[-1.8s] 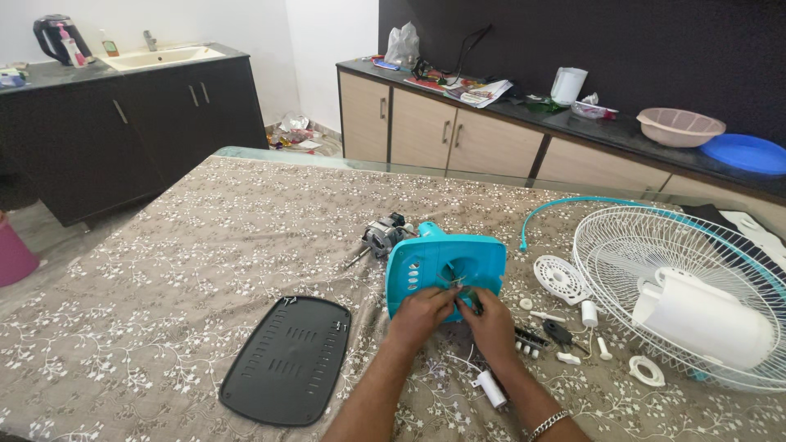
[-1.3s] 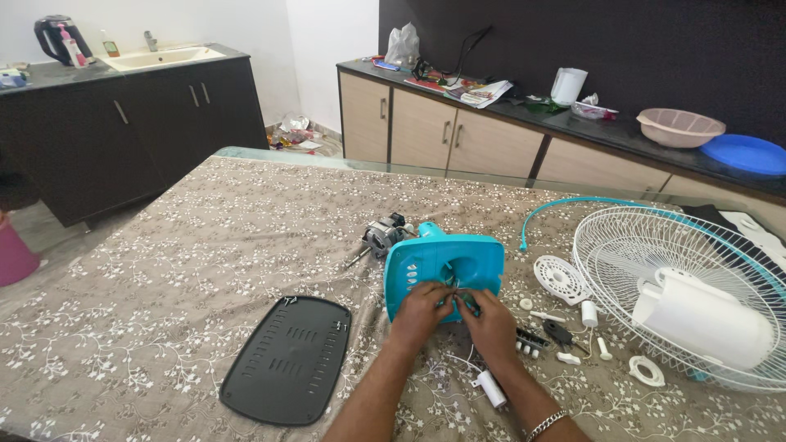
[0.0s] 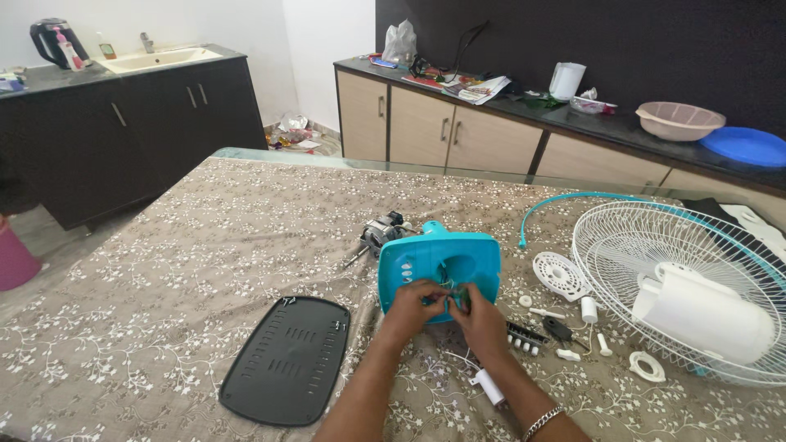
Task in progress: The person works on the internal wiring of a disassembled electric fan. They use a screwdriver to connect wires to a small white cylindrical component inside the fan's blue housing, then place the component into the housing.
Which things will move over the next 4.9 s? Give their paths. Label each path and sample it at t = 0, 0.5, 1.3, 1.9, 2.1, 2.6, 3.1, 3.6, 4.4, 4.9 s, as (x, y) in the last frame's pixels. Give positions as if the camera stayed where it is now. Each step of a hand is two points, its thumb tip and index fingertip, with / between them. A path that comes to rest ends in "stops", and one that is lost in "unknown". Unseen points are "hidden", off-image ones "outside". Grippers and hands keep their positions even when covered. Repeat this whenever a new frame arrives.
green-handled screwdriver: (461, 298) (465, 295) (472, 296) (467, 310) (483, 297) (472, 295) (483, 312) (481, 298) (473, 298) (480, 295)
left hand: (446, 301)/(447, 291) (443, 299)/(447, 285) (441, 297)/(444, 283) (440, 299)/(437, 286) (445, 302)/(443, 292) (444, 305)/(441, 285) (444, 300)/(437, 284) (449, 311)/(450, 302) (435, 287)/(437, 279) (443, 290)/(447, 279)
right hand: (449, 302)/(459, 291) (456, 295)/(459, 294) (458, 293)/(466, 291) (453, 309)/(449, 315) (467, 290)/(463, 302) (457, 289)/(451, 297) (483, 280)/(474, 290) (466, 290)/(467, 278) (458, 295)/(458, 290) (462, 291)/(458, 285)

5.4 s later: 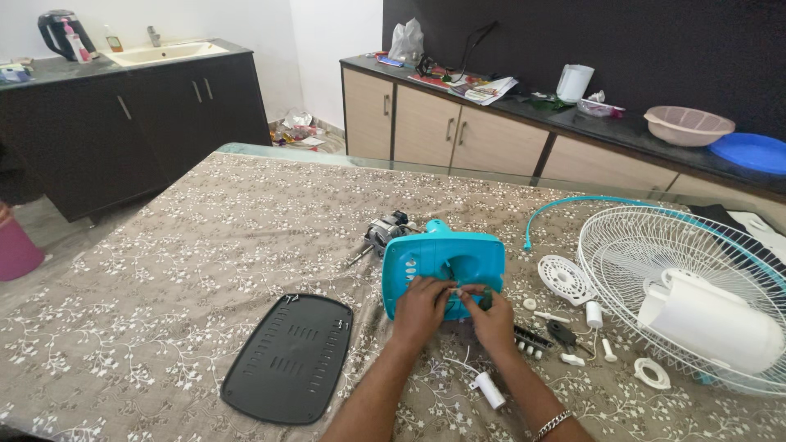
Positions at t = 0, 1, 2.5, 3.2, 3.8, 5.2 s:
left hand: (450, 291)/(454, 285) (449, 292)/(453, 283) (459, 315)/(452, 304) (448, 298)/(453, 295) (449, 302)/(451, 291) (449, 318)/(446, 280)
right hand: (462, 295)/(463, 292) (465, 296)/(467, 291) (465, 290)/(474, 293) (476, 286)/(484, 291) (471, 290)/(476, 292) (490, 340)/(484, 298)

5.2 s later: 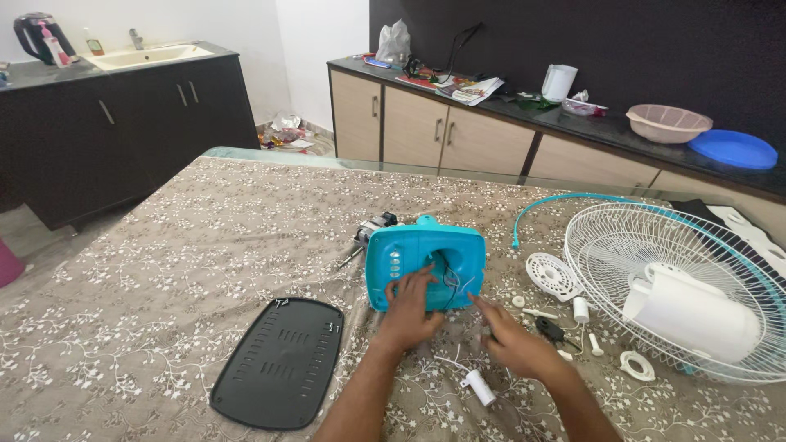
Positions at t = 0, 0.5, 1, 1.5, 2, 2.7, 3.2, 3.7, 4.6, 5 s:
white cylindrical capacitor: (480, 388) (483, 389) (469, 376) (445, 357) (414, 351) (426, 330) (415, 324) (412, 325) stops
green-handled screwdriver: hidden hidden hidden hidden (473, 335) (461, 317) (455, 318) (450, 319) (449, 325) (449, 326)
left hand: (438, 316)/(435, 278) (453, 375)/(462, 347) (461, 338)/(462, 334) (454, 326)/(455, 319) (442, 331)/(444, 325) (440, 293)/(444, 289) (427, 288)/(432, 277) (431, 292)/(432, 282) (434, 296)/(437, 288) (434, 298)/(437, 288)
right hand: (479, 336)/(472, 295) (469, 362)/(480, 347) (461, 358)/(466, 344) (462, 342)/(466, 327) (478, 347)/(478, 329) (461, 300)/(443, 300) (434, 303)/(425, 297) (451, 296)/(440, 306) stops

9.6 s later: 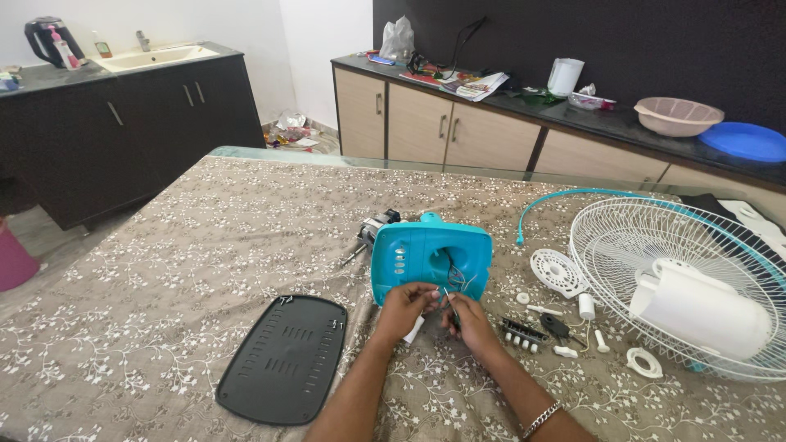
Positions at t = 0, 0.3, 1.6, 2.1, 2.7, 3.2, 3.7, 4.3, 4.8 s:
white cylindrical capacitor: (414, 329) (413, 329) (426, 319) (434, 327) (418, 323) stops
green-handled screwdriver: (454, 317) (451, 320) (455, 297) (454, 303) (436, 308) stops
left hand: (434, 294)/(439, 289) (433, 293)/(438, 289) (417, 277)/(423, 272) (431, 292)/(421, 267) (432, 294)/(434, 280) (436, 294)/(437, 287) stops
right hand: (452, 296)/(442, 306) (449, 298)/(440, 310) (444, 294)/(444, 302) (434, 306)/(441, 304) (444, 298)/(433, 299) stops

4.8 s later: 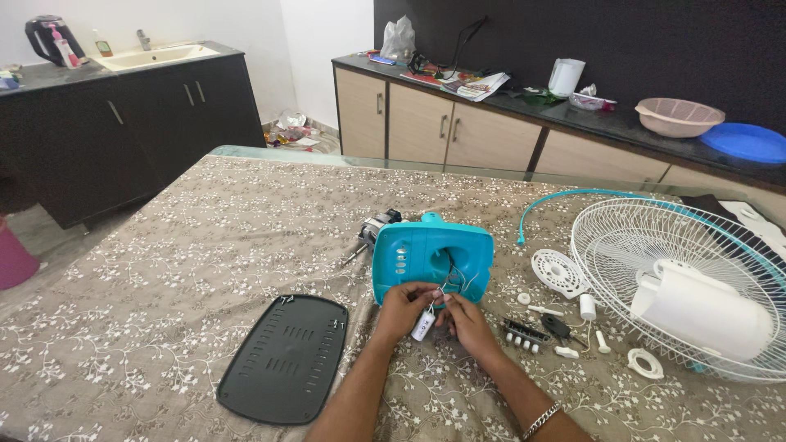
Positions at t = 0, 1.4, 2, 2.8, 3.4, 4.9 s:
right hand: (448, 298)/(434, 299) (449, 297)/(435, 301) (444, 302)/(439, 316) (445, 301)/(439, 314) (442, 301)/(437, 314) (446, 295)/(440, 300)

